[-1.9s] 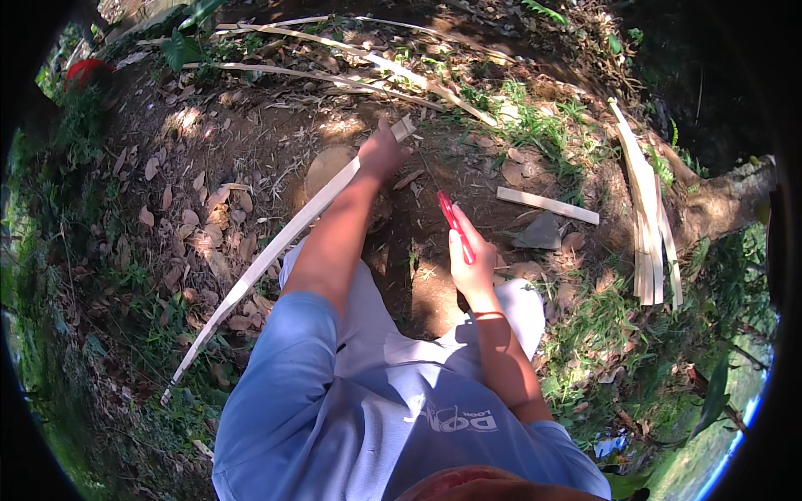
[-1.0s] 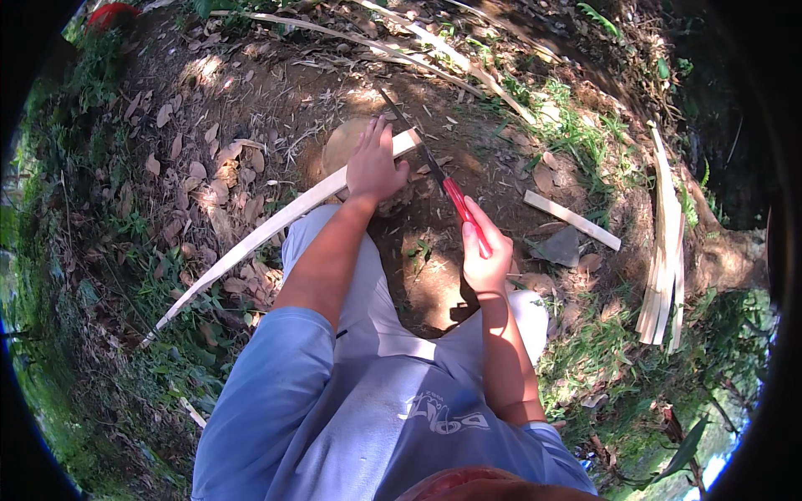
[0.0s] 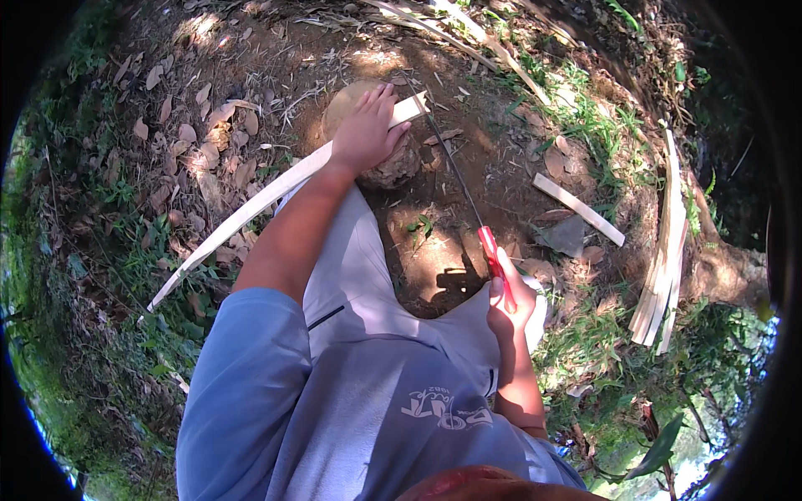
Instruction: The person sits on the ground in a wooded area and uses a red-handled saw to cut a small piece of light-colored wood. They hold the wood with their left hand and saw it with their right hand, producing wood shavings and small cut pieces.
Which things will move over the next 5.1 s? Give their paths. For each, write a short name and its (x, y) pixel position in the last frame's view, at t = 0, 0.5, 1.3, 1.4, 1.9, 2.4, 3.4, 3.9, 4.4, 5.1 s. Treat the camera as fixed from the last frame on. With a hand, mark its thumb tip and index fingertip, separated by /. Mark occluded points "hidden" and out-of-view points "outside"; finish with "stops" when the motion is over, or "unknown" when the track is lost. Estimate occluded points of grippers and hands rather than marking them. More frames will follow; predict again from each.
red-handled saw: (482, 229) (457, 187) (477, 215) (462, 186) (479, 213) (431, 121) (440, 129) (482, 227) (417, 106) (441, 133)
long pale wood strip: (288, 180) (237, 224) (313, 172) stops
left hand: (407, 124)/(394, 93) (407, 126)/(392, 98) (414, 136)/(409, 106) (411, 139)/(411, 107) (422, 137)/(420, 113) (418, 134)/(414, 113) (420, 132)/(420, 113) (417, 137)/(421, 112) (419, 133)/(419, 115) (419, 136)/(420, 119)
right hand: (496, 277)/(500, 249) (472, 228)/(476, 200) (487, 259)/(493, 235) (476, 229)/(481, 204) (489, 261)/(496, 238) (446, 164)/(449, 136) (456, 170)/(462, 142) (496, 295)/(501, 256) (425, 143)/(429, 115) (457, 174)/(462, 142)

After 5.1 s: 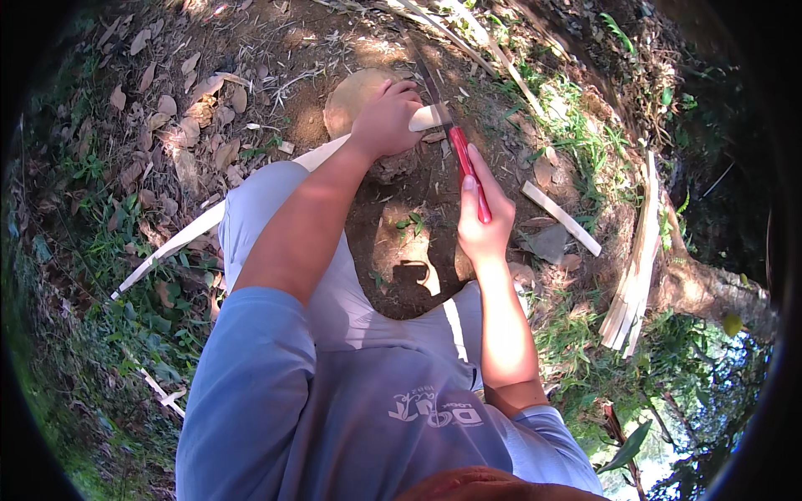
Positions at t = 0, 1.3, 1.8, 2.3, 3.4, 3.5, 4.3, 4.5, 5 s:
red-handled saw: (456, 135) (488, 257) (436, 89) (494, 237) (444, 131) (438, 121) (447, 125) (448, 117) (481, 232)
long pale wood strip: (309, 160) (308, 163) (309, 160) (227, 209) (306, 158) (305, 155) (299, 157) (307, 153) (300, 160)
right hand: (468, 178)/(476, 147) (492, 313)/(502, 282) (443, 126)/(451, 95) (513, 306)/(521, 273) (444, 178)/(455, 145) (438, 166)/(449, 134) (450, 160)/(459, 129) (449, 158)/(457, 127) (488, 282)/(497, 250)

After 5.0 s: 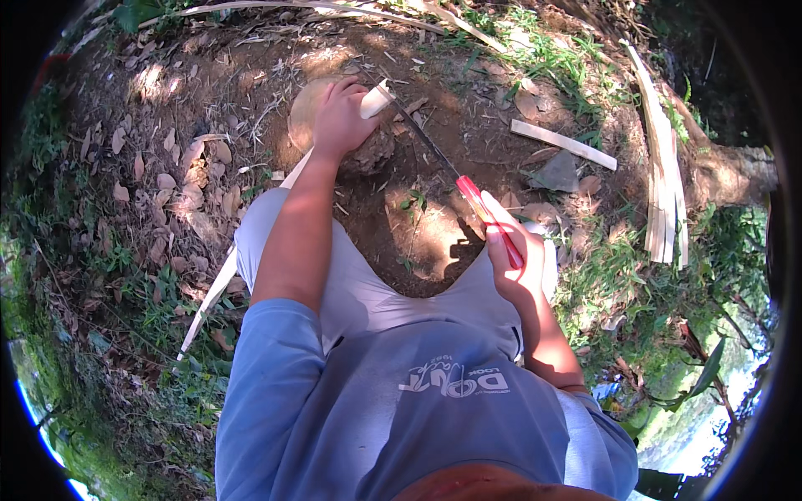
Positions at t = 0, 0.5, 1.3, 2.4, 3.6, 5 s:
red-handled saw: (464, 184) (425, 141) (433, 154) (490, 229) (435, 139) (433, 145)
left hand: (378, 115)/(372, 95) (374, 117)/(369, 96) (379, 118)/(371, 98) (381, 117)/(376, 100) (382, 116)/(375, 93) (381, 113)/(360, 77)
right hand: (488, 231)/(486, 196) (446, 186)/(444, 154) (458, 196)/(455, 164) (509, 273)/(510, 242) (460, 179)/(459, 149) (459, 187)/(459, 156)

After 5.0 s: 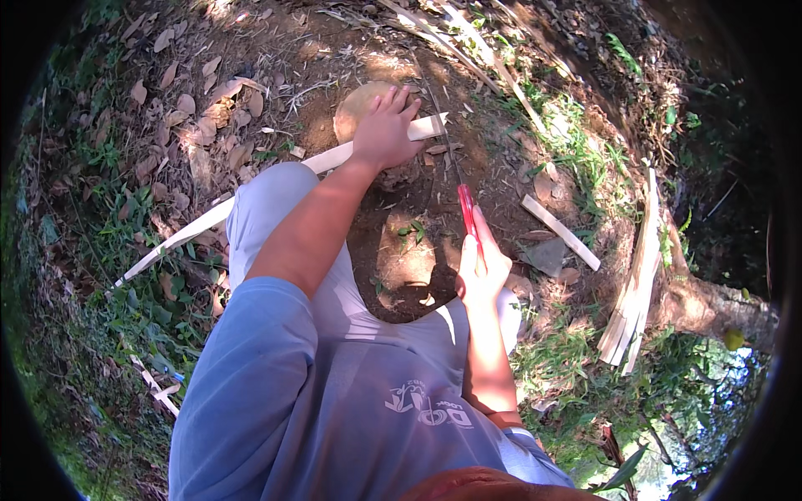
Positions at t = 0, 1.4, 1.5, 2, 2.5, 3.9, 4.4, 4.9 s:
red-handled saw: (462, 190) (477, 267) (474, 254) (429, 142) (471, 272) (478, 275) (492, 268) (501, 271)
left hand: (419, 141)/(417, 99) (421, 142)/(425, 113) (421, 144)/(426, 114) (414, 147)/(421, 117) (415, 148)/(416, 114) (403, 144)/(379, 124) (411, 142)/(391, 127) (435, 139)/(421, 123)
right hand: (470, 236)/(481, 208) (483, 307)/(491, 282) (480, 293)/(488, 269) (436, 183)/(448, 152) (474, 317)/(488, 284) (476, 319)/(482, 301) (490, 317)/(491, 318) (498, 319)/(512, 288)

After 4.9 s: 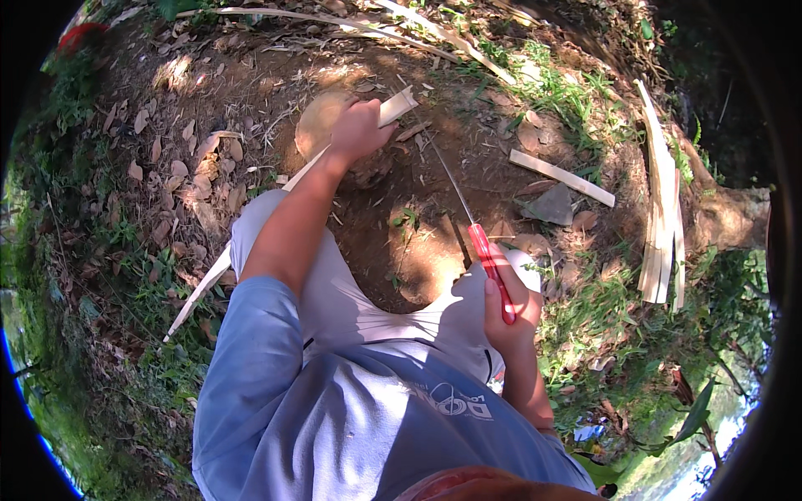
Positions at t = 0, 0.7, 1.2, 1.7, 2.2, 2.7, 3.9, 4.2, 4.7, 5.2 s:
red-handled saw: (476, 230) (422, 115) (476, 207) (408, 96) (499, 232) (397, 87) (418, 105) (496, 224) (480, 179) (394, 69)
right hand: (488, 281)/(493, 245) (441, 148)/(441, 124) (492, 252)/(494, 222) (430, 128)/(430, 103) (512, 280)/(518, 251) (417, 121)/(418, 96) (435, 135)/(437, 113) (512, 272)/(514, 239) (512, 226)/(512, 188) (404, 88)/(406, 71)

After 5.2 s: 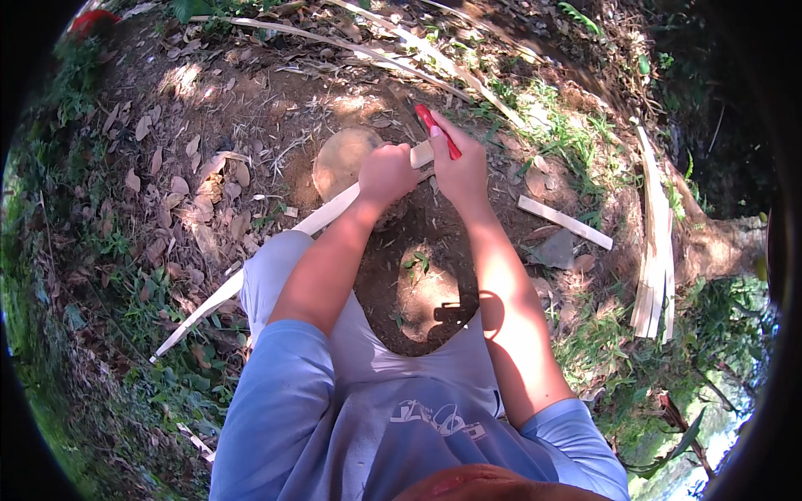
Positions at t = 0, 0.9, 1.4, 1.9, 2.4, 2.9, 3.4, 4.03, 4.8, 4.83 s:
red-handled saw: (424, 114) (484, 215) (448, 151) (523, 291) (419, 111) (491, 238) (499, 241) (439, 151) (464, 191) (456, 176)
right hand: (433, 135)/(434, 117) (508, 262)/(507, 228) (468, 186)/(468, 164) (543, 344)/(547, 308) (433, 133)/(433, 116) (509, 282)/(511, 254) (520, 288)/(520, 251) (458, 185)/(458, 160) (481, 228)/(483, 198) (473, 211)/(474, 182)

